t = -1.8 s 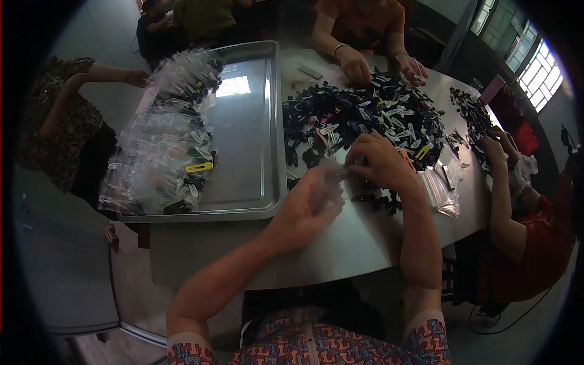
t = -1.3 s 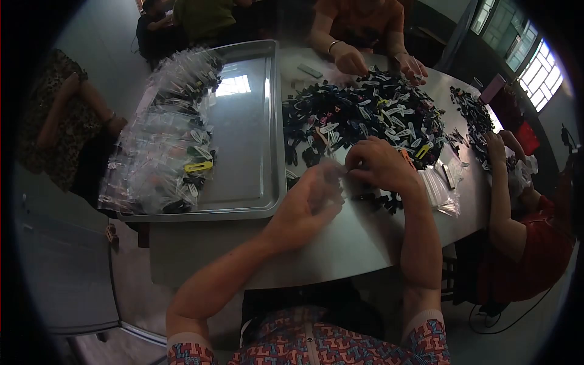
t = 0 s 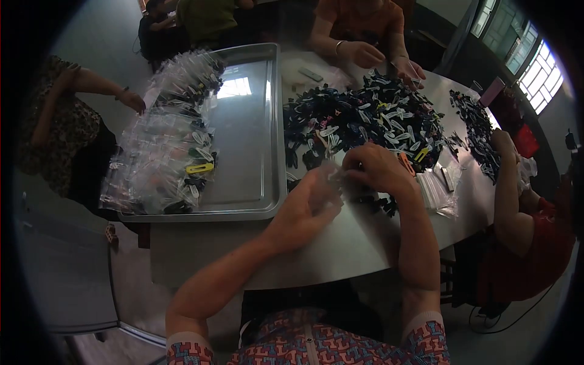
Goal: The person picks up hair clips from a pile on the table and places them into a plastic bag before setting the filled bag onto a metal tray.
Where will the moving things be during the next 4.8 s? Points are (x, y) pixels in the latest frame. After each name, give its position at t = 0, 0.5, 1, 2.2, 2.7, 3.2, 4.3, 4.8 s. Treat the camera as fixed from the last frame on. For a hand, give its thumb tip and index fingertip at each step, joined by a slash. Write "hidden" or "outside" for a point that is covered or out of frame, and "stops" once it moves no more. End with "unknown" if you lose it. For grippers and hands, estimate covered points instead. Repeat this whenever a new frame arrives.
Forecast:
clear plastic bag: (325, 185) (321, 186) (323, 190) (329, 182) (321, 168) (221, 134) (207, 140) (208, 143)
dark snap hair clip: hidden (372, 165) (335, 182) hidden hidden hidden hidden hidden
left hand: (336, 212)/(332, 170) (336, 213)/(331, 171) (335, 213)/(331, 172) (346, 214)/(341, 158) (311, 170)/(312, 160) (217, 117)/(208, 105) (209, 148)/(211, 136) (308, 198)/(318, 176)
right hand: (351, 174)/(350, 166) (379, 169)/(385, 158) (352, 191)/(346, 183) (341, 180)/(331, 170) (335, 164)/(328, 156) (339, 153)/(332, 146) (349, 147)/(344, 142) (455, 158)/(456, 155)

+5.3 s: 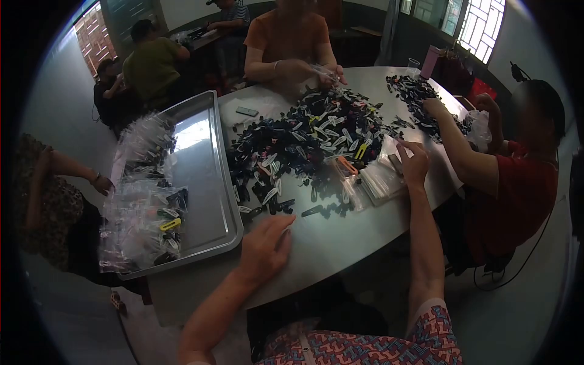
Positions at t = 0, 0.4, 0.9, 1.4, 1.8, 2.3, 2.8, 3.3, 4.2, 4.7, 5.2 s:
clear plastic bag: (392, 151) (400, 135) (271, 161) (273, 178) (274, 184) (276, 188) (295, 212) (301, 226) (289, 214) (297, 215) (296, 215)
left hand: (286, 234)/(292, 218) (286, 230)/(289, 211) (275, 192)/(272, 177) (278, 198)/(285, 197) (281, 199)/(288, 199) (282, 204)/(286, 202) (304, 229)/(293, 192) (307, 246)/(312, 208) (298, 230)/(293, 196) (301, 233)/(298, 203) (299, 233)/(296, 204)
right hand: (399, 146)/(401, 142) (393, 134)/(395, 126) (273, 171)/(278, 129) (288, 161)/(286, 141) (286, 176)/(281, 168) (283, 190)/(283, 181) (312, 223)/(312, 213) (306, 253)/(306, 238) (292, 239)/(283, 233) (301, 244)/(292, 232) (286, 151)/(279, 144)

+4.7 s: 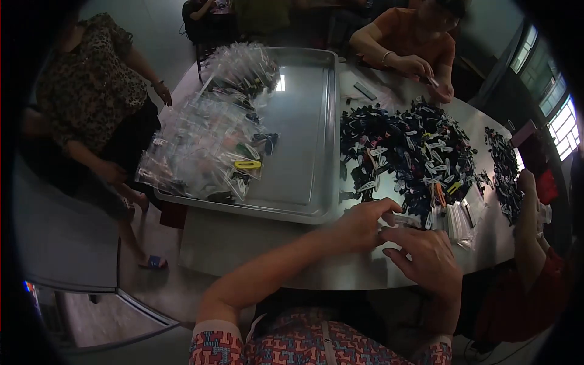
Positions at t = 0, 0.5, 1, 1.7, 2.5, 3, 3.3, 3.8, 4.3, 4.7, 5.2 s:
clear plastic bag: (398, 223) (396, 222) (399, 230) (399, 227) (394, 222) (387, 199) (385, 201) (385, 204) (399, 232) (401, 242) (401, 240)
black snap hair clip: hidden hidden hidden hidden (401, 163) (425, 181) (404, 198) (392, 206) hidden hidden hidden
left hand: (388, 239)/(399, 211) (390, 240)/(400, 212) (388, 248)/(401, 222) (390, 246)/(401, 220) (391, 242)/(401, 217) (390, 226)/(396, 199) (391, 225)/(394, 197) (391, 223)/(399, 198) (397, 254)/(410, 230) (397, 263)/(410, 239) (397, 260)/(412, 236)
right hand: (392, 253)/(390, 238) (418, 160)/(412, 148) (394, 190)/(381, 161) (392, 177)/(394, 168) (404, 167)/(405, 160) (439, 189)/(437, 178) (422, 204)/(421, 193) (404, 209)/(405, 201) (416, 178)/(414, 172) (400, 181)/(399, 175) (375, 179)/(374, 168)

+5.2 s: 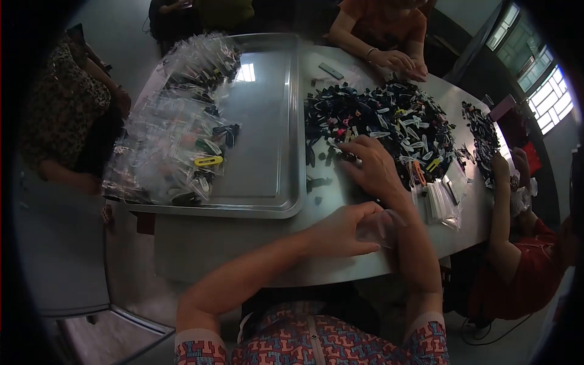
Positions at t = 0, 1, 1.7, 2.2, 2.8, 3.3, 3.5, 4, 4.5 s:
clear plastic bag: (380, 227) (362, 200) (367, 198) (369, 198) (367, 196) (362, 191) (363, 191) (362, 189) (366, 167)
small dark hair clip: (341, 154) (373, 192) hidden hidden hidden hidden hidden hidden hidden
grey snap hair clip: hidden hidden hidden hidden (376, 147) (386, 185) (378, 189) hidden hidden
left hand: (378, 249)/(392, 222) (373, 221)/(367, 205) (370, 222)/(373, 198) (375, 224)/(377, 201) (372, 222)/(376, 196) (372, 215)/(373, 189) (372, 216)/(373, 193) (372, 214)/(371, 186) (373, 204)/(365, 163)
right hand: (346, 162)/(344, 151) (378, 207)/(379, 189) (358, 147)/(361, 143) (367, 143)/(369, 138) (377, 147)/(379, 141) (406, 189)/(407, 178) (395, 192)/(397, 184) (399, 178)/(396, 161) (378, 170)/(376, 166)

